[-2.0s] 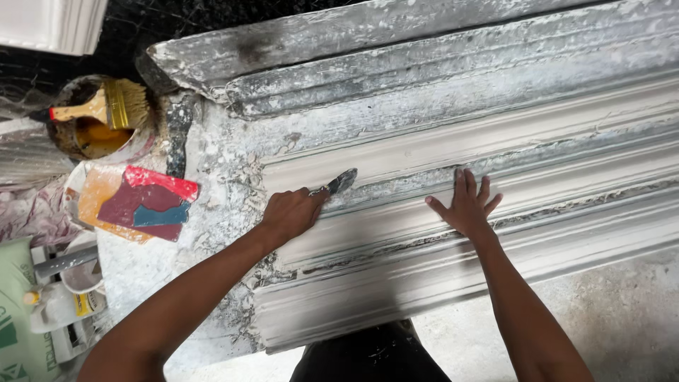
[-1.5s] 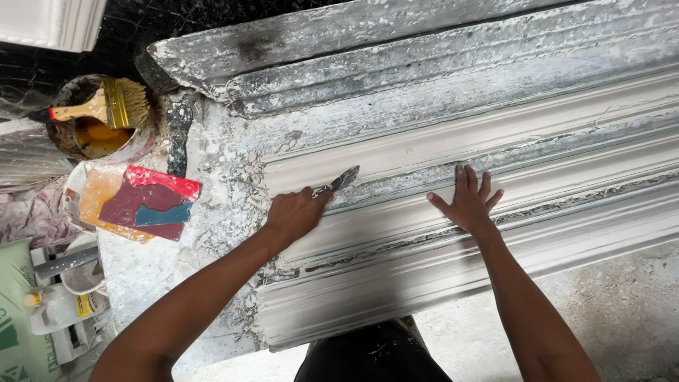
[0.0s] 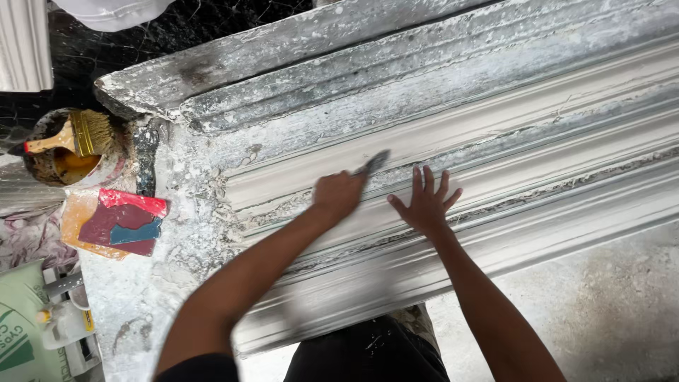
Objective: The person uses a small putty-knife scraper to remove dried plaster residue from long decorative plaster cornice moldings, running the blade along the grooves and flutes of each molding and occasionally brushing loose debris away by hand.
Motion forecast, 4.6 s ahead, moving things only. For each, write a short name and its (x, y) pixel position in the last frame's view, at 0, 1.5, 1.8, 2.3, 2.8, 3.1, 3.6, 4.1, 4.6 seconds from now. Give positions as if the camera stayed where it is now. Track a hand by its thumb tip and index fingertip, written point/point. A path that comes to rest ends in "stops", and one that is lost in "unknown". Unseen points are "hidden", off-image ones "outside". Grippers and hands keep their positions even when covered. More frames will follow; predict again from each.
small putty knife with purple handle: (367, 169) (444, 148) (372, 173) (382, 256) (411, 322) (403, 326) (448, 260) (475, 201) (442, 145)
left hand: (350, 188)/(356, 180) (426, 166)/(429, 160) (374, 199)/(373, 183) (401, 268)/(371, 268) (433, 333)/(412, 328) (424, 340)/(406, 332) (465, 274)/(459, 268) (490, 221)/(472, 216) (436, 164)/(433, 147)
right hand: (388, 198)/(417, 167) (512, 152)/(532, 129) (504, 139)/(518, 112) (402, 218)/(391, 217) (426, 276)/(425, 278) (427, 281)/(423, 284) (465, 204)/(458, 208) (555, 134)/(563, 108) (563, 138)/(583, 109)

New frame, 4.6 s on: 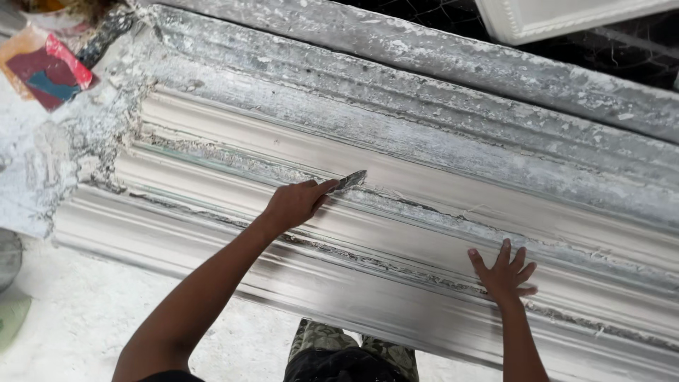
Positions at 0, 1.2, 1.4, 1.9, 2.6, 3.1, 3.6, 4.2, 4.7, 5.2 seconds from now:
small putty knife with purple handle: (343, 184) (379, 191) (382, 191) (404, 199) (452, 214) (460, 215) (480, 217) (542, 237) (521, 232) (558, 242)
left hand: (326, 197)/(334, 180) (353, 199)/(368, 187) (358, 196)/(377, 186) (383, 206)/(402, 194) (430, 222)/(444, 210) (437, 222)/(455, 210) (464, 224)/(479, 210) (508, 238)/(525, 226) (493, 235)/(503, 223) (529, 242)/(542, 230)
right hand: (470, 255)/(508, 242) (463, 258)/(502, 246) (464, 258)/(501, 246) (460, 257)/(500, 245) (456, 258)/(495, 247) (453, 257)/(490, 247) (552, 280)/(587, 266) (613, 284)/(633, 269) stops

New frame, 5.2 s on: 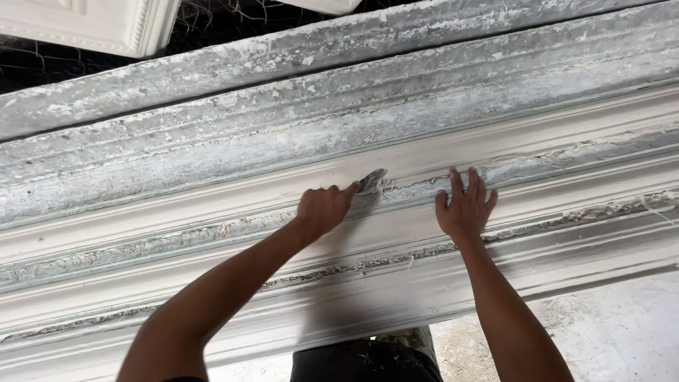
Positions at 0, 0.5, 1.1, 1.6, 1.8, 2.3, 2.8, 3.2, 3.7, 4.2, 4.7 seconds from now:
small putty knife with purple handle: (365, 184) (382, 179) (370, 184) (410, 176) (462, 164) (486, 160) (512, 150) (516, 149) (516, 153) (513, 154) (536, 150)
left hand: (339, 198)/(349, 180) (358, 195)/(368, 176) (367, 200)/(374, 178) (406, 190)/(412, 171) (425, 187)/(437, 166) (452, 184)/(467, 160) (482, 170)/(496, 148) (487, 165)/(495, 146) (498, 168)/(505, 149) (506, 168)/(515, 150) (514, 167)/(521, 150)
right hand: (442, 192)/(454, 169) (435, 199)/(446, 174) (524, 172)/(537, 150) (526, 172)/(539, 150) (529, 173)/(541, 150) (530, 172)/(541, 151) (525, 171)/(539, 149) (631, 152)/(636, 135) (622, 151)/(633, 127) (628, 152)/(637, 129) (634, 152)/(646, 128)

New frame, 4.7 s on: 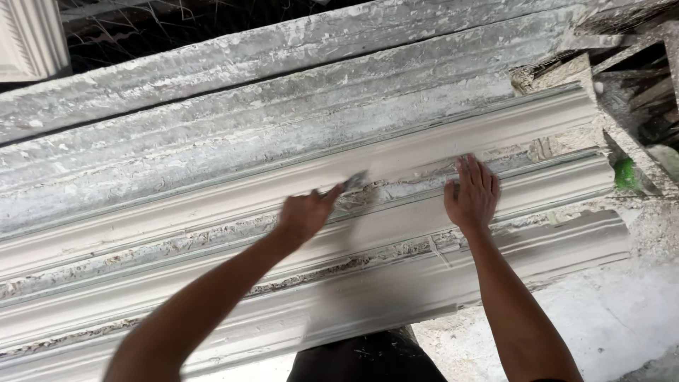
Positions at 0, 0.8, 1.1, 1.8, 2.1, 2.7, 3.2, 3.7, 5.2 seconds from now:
small putty knife with purple handle: (348, 185) (361, 186) (364, 186) (365, 188) (360, 194) (374, 189) (370, 191) (367, 191) (361, 204)
left hand: (325, 203)/(333, 185) (334, 209)/(347, 187) (341, 207)/(348, 188) (346, 212)/(352, 191) (343, 216)/(348, 197) (351, 217)/(355, 197) (357, 213)/(360, 194) (360, 212)/(362, 193) (347, 222)/(363, 207)

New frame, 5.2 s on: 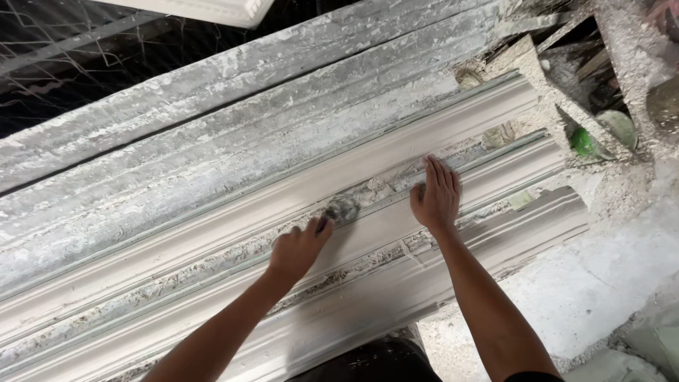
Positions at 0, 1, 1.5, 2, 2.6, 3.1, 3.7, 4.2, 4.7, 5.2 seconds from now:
small putty knife with purple handle: (332, 214) (362, 203) (397, 183) (352, 198) (405, 169) (435, 157) (425, 157) (451, 146) (487, 137) (495, 130)
left hand: (321, 235)/(334, 217) (353, 217)/(369, 203) (378, 205)/(386, 193) (342, 217)/(340, 204) (391, 189)/(398, 176) (421, 177)/(422, 171) (420, 177)/(424, 166) (441, 168)/(439, 159) (475, 158)/(476, 151) (505, 149)/(498, 144)
right hand: (420, 183)/(428, 158) (465, 161)/(468, 140) (463, 162)/(468, 140) (467, 161)/(471, 138) (462, 163)/(464, 140) (482, 155)/(488, 131) (476, 159)/(478, 147) (477, 159)/(481, 153) (492, 162)/(498, 154) (483, 166)/(489, 155)

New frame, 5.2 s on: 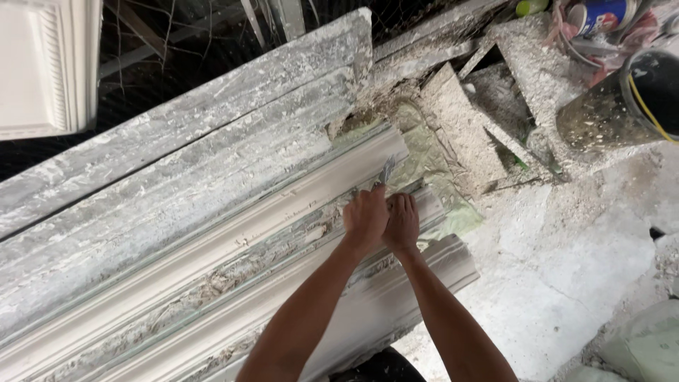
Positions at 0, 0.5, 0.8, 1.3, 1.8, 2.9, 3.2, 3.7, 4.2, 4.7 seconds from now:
small putty knife with purple handle: (384, 177) (338, 203) (342, 200) (343, 200) (367, 187) (382, 178) (389, 176) (385, 179) (356, 205) (321, 216)
left hand: (395, 196)/(391, 190) (335, 223)/(340, 212) (336, 227)/(340, 214) (344, 221)/(347, 209) (360, 212)/(361, 203) (372, 203)/(375, 196) (381, 200)/(385, 192) (390, 193)/(393, 184) (348, 228)/(353, 217) (314, 239)/(319, 230)
right hand: (385, 210)/(389, 199) (382, 207)/(386, 199) (384, 205)/(387, 198) (421, 160)/(440, 150) (406, 177)/(413, 152) (407, 179)/(410, 155) (408, 181)/(410, 155) (408, 181)/(412, 155) (410, 180)/(418, 156) (411, 179)/(413, 154)

